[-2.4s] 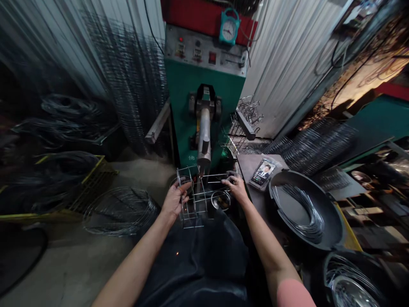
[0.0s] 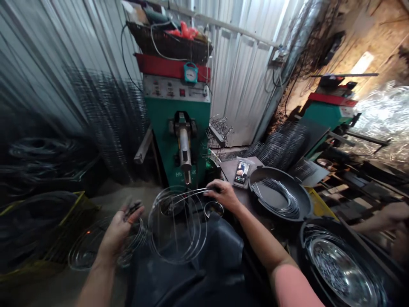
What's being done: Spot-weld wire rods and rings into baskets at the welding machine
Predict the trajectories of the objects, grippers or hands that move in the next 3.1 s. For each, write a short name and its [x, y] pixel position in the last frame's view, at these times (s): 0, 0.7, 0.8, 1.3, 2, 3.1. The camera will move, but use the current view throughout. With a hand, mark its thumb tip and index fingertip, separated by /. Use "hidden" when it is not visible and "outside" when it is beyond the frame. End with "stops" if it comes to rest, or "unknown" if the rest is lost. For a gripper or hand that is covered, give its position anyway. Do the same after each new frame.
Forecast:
round wire basket frame: [178, 224] [187, 244] [186, 245] [187, 253] [189, 259] [189, 245]
left hand: [149, 210]/[142, 196] [174, 192]/[174, 186] [175, 196]/[175, 191] [177, 203]/[178, 196] [178, 197]/[182, 193] [177, 188]/[183, 186]
right hand: [203, 193]/[205, 191] [200, 185]/[196, 182] [199, 190]/[195, 186] [200, 198]/[193, 191] [200, 196]/[192, 191] [198, 186]/[193, 183]

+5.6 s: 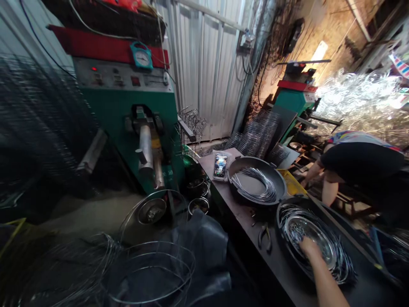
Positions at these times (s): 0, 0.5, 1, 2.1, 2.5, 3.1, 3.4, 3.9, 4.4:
round wire basket frame: hidden hidden [137, 249] [136, 252] [135, 257] [144, 257] [143, 264] [135, 255] [136, 234]
small metal clip: hidden hidden [277, 207] [167, 205] [165, 211] [165, 215] [164, 215] [163, 206] [160, 195]
right hand: [300, 237]/[301, 238] [309, 244]/[305, 242] [276, 208]/[273, 210] [167, 202]/[170, 209] [165, 208]/[168, 217] [164, 213]/[169, 220] [164, 212]/[166, 219] [164, 204]/[166, 211] [161, 192]/[164, 198]

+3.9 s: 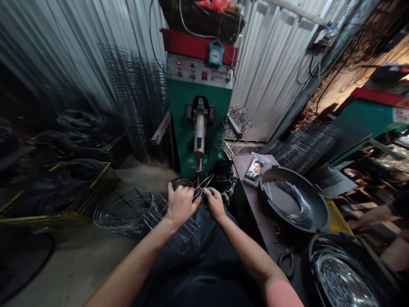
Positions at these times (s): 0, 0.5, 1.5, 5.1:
round wire basket frame: [176, 220] [178, 204] [180, 199] hidden
small metal clip: [203, 190] [201, 179] hidden hidden
left hand: [200, 196]/[195, 194] [200, 184]/[195, 183] [195, 175]/[189, 175] unknown
right hand: [204, 189]/[203, 195] [203, 178]/[203, 183] [196, 203]/[192, 206] [304, 242]/[307, 247]

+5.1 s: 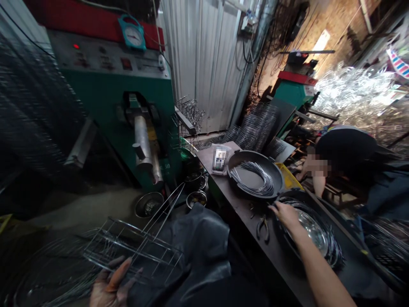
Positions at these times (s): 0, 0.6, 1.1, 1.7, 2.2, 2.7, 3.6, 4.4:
round wire basket frame: hidden [140, 249] [138, 239] [142, 251] [144, 252] [147, 256] [137, 228] [134, 224]
small metal clip: [270, 206] [179, 208] [175, 204] [174, 204] [175, 208] [174, 207] [161, 187] hidden
right hand: [270, 208]/[273, 210] [176, 208]/[179, 212] [173, 203]/[177, 209] [171, 203]/[176, 210] [173, 208]/[177, 214] [172, 207]/[176, 213] [161, 185]/[164, 191] [159, 224]/[157, 228]

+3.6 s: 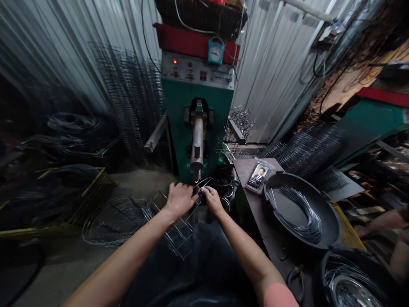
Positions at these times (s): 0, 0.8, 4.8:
left hand: [197, 194]/[191, 192] [194, 187]/[187, 187] [107, 238]/[104, 235]
right hand: [202, 188]/[202, 194] [191, 225]/[188, 227] [229, 224]/[226, 215]

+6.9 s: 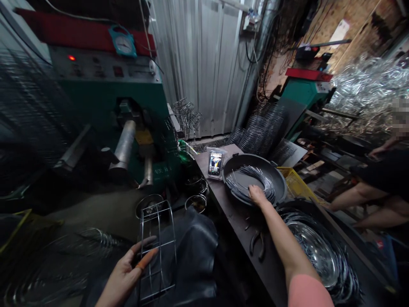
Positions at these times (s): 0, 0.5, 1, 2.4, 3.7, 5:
round wire basket frame: [157, 249] [157, 250] [144, 263] [121, 219] [127, 209] [129, 209]
curved wire rod: hidden [251, 169] [263, 142] [149, 183] [153, 185] [154, 182]
left hand: [157, 255]/[156, 240] [157, 254]/[158, 242] [143, 270]/[148, 259] [103, 212]/[108, 211] [112, 199]/[116, 202] [118, 195]/[119, 198]
right hand: [250, 191]/[249, 190] [257, 170]/[256, 170] [280, 149]/[276, 147] [160, 182]/[160, 182] [163, 181]/[162, 182] [167, 179]/[164, 179]

